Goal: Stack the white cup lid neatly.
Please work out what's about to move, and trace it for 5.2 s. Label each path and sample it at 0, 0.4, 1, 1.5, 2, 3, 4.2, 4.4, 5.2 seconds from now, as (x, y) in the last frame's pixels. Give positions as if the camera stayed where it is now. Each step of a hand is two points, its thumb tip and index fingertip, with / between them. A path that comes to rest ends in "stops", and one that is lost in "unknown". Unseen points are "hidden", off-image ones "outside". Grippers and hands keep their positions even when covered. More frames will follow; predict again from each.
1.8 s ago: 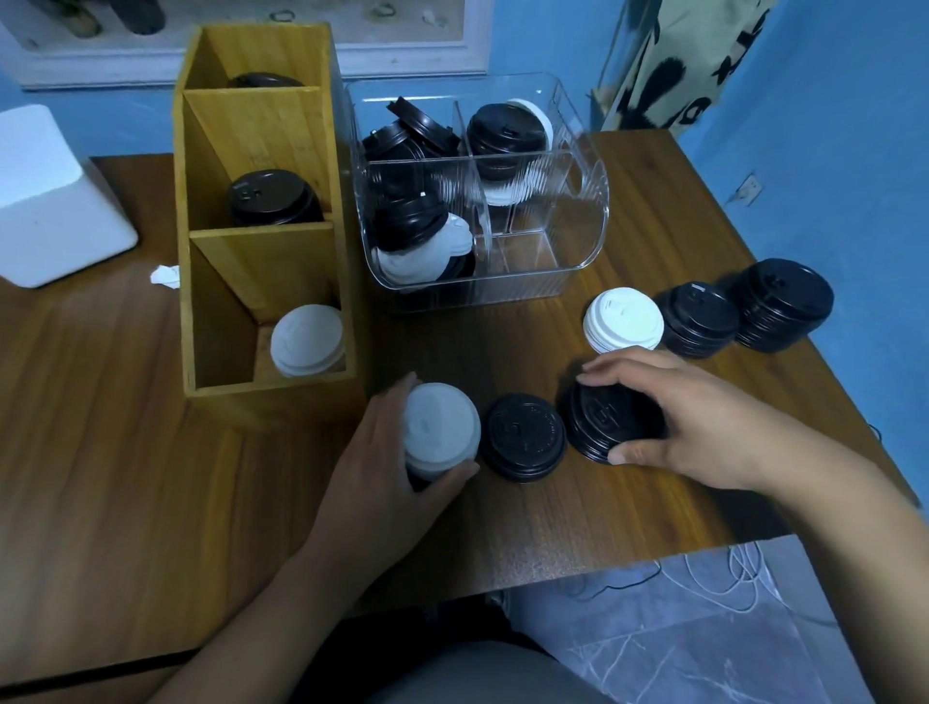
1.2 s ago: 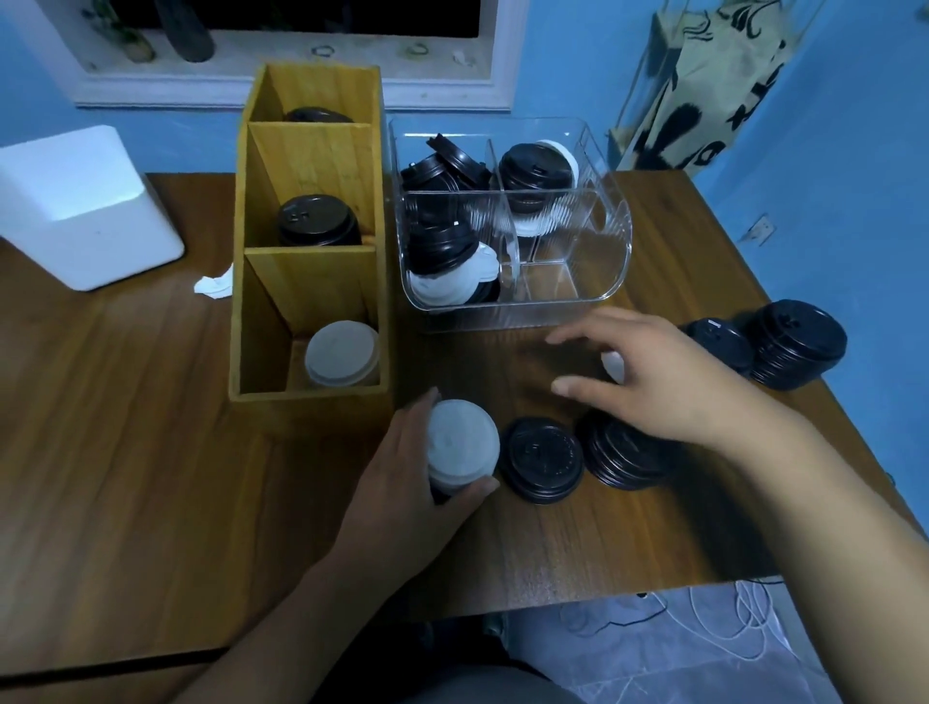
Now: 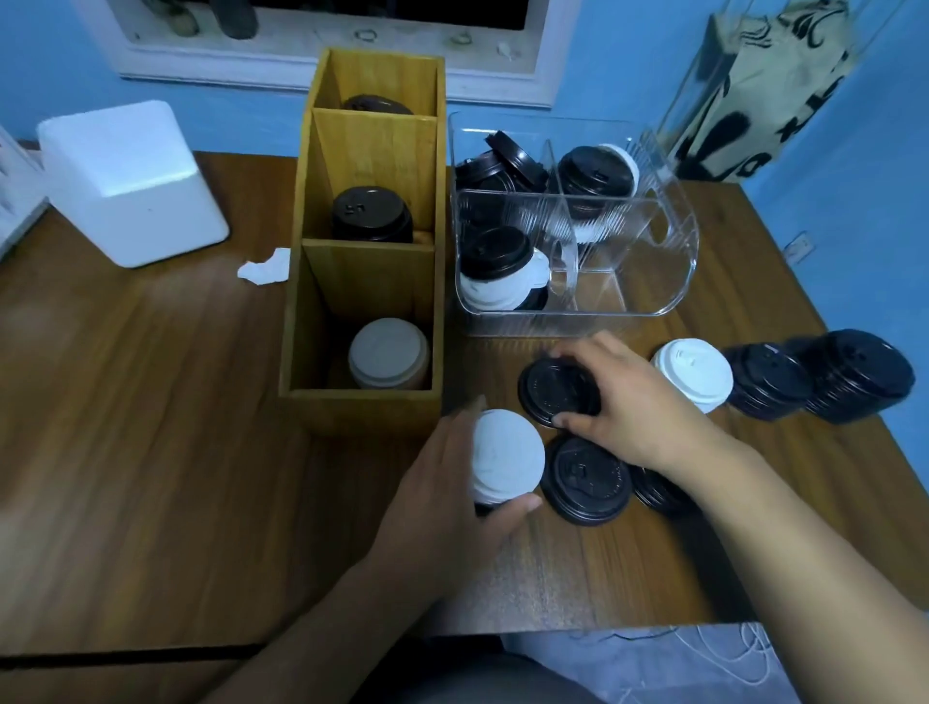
black cup lid: (559, 390) (552, 387) (544, 381) (594, 477) (593, 483) (582, 447) hidden hidden hidden
black cup lid: (495, 250) (495, 250) (495, 250) (495, 250) (495, 250) (495, 250) (581, 440) (585, 444) (590, 446)
right hand: (551, 428)/(549, 353) (546, 413)/(537, 350) (527, 413)/(530, 344) (597, 522)/(556, 434) (583, 532)/(548, 440) (538, 309)/(540, 276) (551, 469)/(574, 400) (568, 473)/(572, 402) (572, 505)/(566, 414)

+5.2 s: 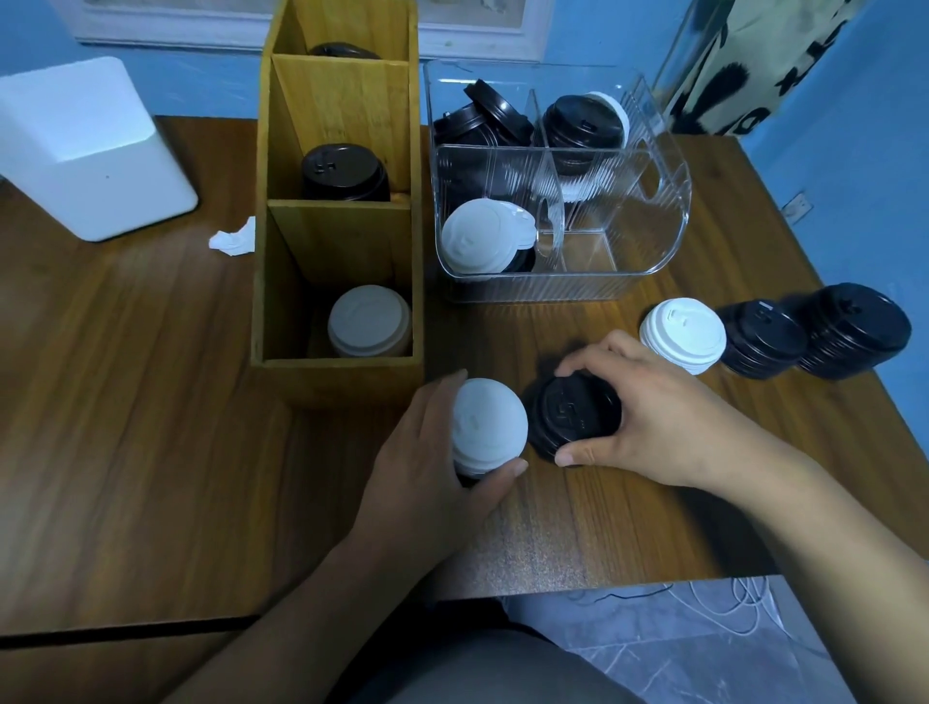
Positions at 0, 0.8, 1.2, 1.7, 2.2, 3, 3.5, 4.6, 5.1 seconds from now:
white cup lid: (478, 237) (478, 237) (478, 237) (478, 237) (471, 241) (491, 412) stops
white cup lid: (521, 226) (521, 226) (521, 226) (521, 226) (521, 226) (521, 226) (521, 226) (494, 214) (524, 183)
left hand: (524, 467)/(467, 372) (532, 471)/(465, 367) (519, 458)/(471, 367) (524, 460)/(473, 365) (523, 466)/(462, 357) (516, 466)/(462, 353) (512, 469)/(461, 372) (522, 473)/(468, 368) (523, 475)/(468, 369)
right hand: (560, 470)/(553, 378) (587, 448)/(585, 353) (645, 473)/(630, 385) (611, 368)/(606, 298) (497, 257)/(457, 207) (477, 465)/(469, 358) (459, 467)/(463, 377) (489, 206)/(491, 209) (552, 140)/(527, 104)

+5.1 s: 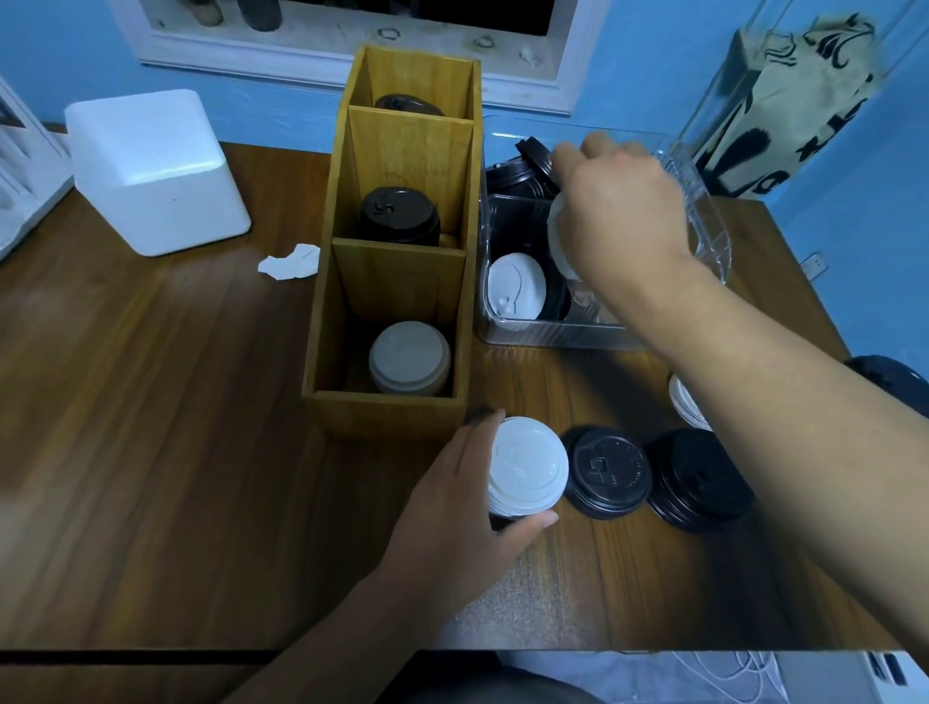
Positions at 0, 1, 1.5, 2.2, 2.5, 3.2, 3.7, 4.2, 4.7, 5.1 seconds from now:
white cup lid: (569, 237) (566, 402) (564, 393) (530, 460) stops
white cup lid: (515, 287) (515, 287) (515, 287) (515, 287) (515, 287) (515, 287) (510, 287) (548, 332) (554, 381) (552, 379)
left hand: (555, 525)/(506, 413) (555, 529)/(507, 417) (554, 524)/(498, 411) (553, 524)/(507, 400) (552, 524)/(491, 400) (558, 519)/(504, 411) stops
right hand: (603, 201)/(581, 167) (622, 386)/(594, 365) (558, 410)/(543, 351) (527, 498)/(508, 410) (514, 504)/(497, 416) (527, 384)/(515, 339) (520, 312)/(492, 262) (525, 362)/(547, 283) (524, 404)/(560, 346) (538, 410)/(548, 345)

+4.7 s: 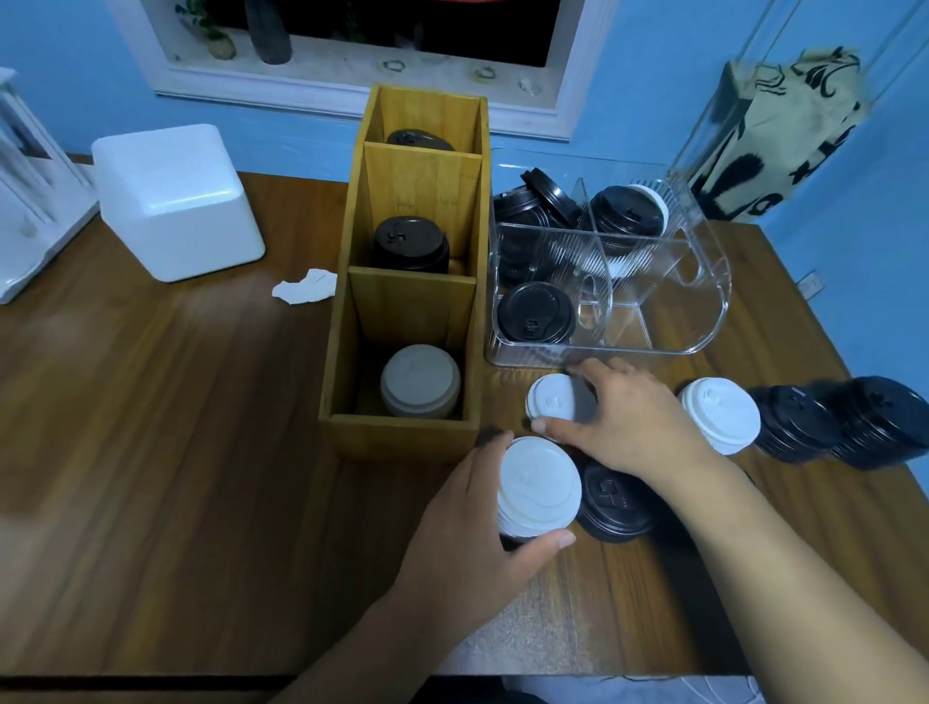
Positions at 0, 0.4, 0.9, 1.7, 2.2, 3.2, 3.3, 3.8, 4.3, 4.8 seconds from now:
white cup lid: (562, 402) (560, 401) (540, 483) (541, 472) stops
black cup lid: (534, 312) (534, 312) (534, 312) (534, 312) (525, 316) (789, 445) (800, 465) (743, 498) (734, 499) (755, 500)
left hand: (571, 544)/(517, 436) (572, 544)/(515, 433) (570, 553)/(509, 424) (572, 542)/(513, 432) (579, 547)/(515, 424) (563, 526)/(521, 430) (562, 526)/(519, 429) (564, 526)/(520, 429) (567, 527)/(521, 428) (575, 530)/(520, 429)
right hand: (532, 425)/(566, 368) (547, 432)/(555, 367) (527, 533)/(511, 439) (552, 435)/(537, 375) (556, 333)/(520, 298) (769, 476)/(761, 385) (788, 501)/(771, 405) (731, 536)/(706, 435) (718, 541)/(692, 438) (717, 525)/(733, 428)

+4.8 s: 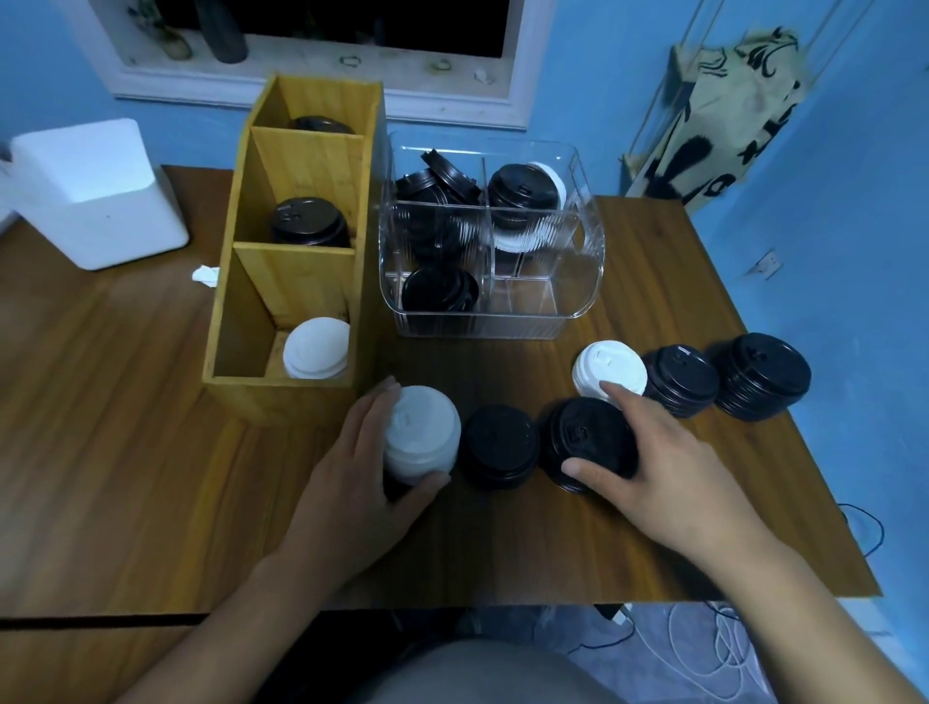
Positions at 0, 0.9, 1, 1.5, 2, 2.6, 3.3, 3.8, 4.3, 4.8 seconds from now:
black cup lid: (592, 437) (565, 429) (565, 429) (565, 429) (565, 429) (565, 429) hidden hidden hidden hidden
black cup lid: (438, 292) (424, 291) (425, 293) (439, 325) (495, 365) (489, 367) (596, 428) (589, 433) (560, 426) (560, 426)
right hand: (569, 464)/(600, 380) (457, 296)/(404, 277) (456, 296)/(415, 274) (429, 366)/(437, 286) (471, 365)/(534, 361) (493, 395)/(492, 328) (595, 464)/(589, 385) (574, 456)/(567, 386) (543, 442)/(544, 376) (434, 271)/(425, 250)

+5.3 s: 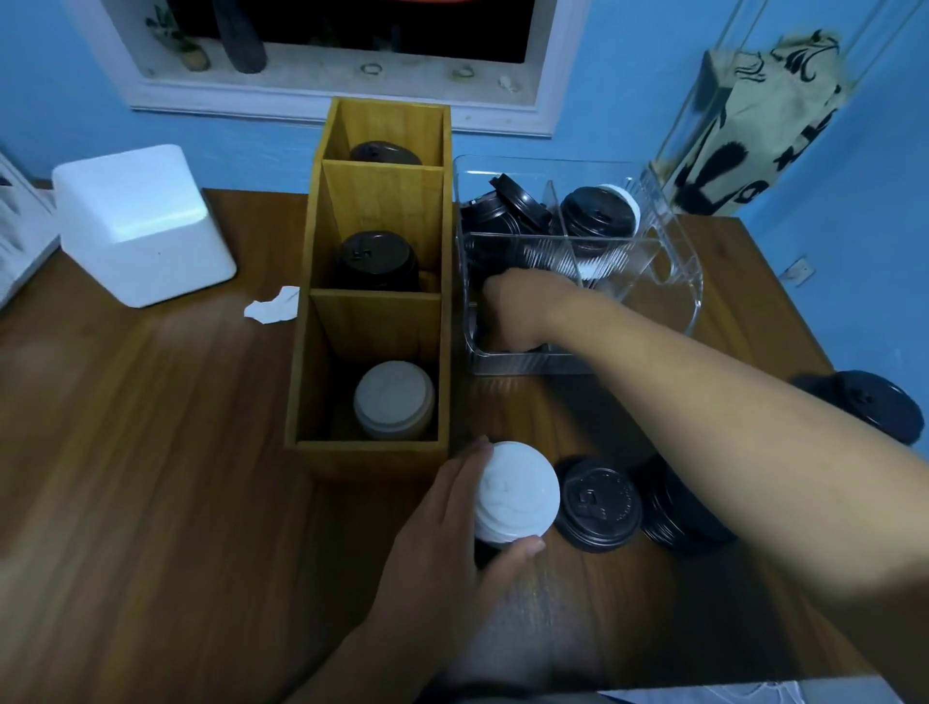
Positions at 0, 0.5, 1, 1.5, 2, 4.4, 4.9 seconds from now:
black cup lid: (501, 328) (557, 389) (538, 414) (528, 413) (530, 407) (686, 508) (686, 508)
right hand: (498, 331)/(501, 319) (592, 412)/(598, 426) (587, 431)/(601, 419) (535, 447)/(521, 394) (536, 453)/(540, 394) unknown

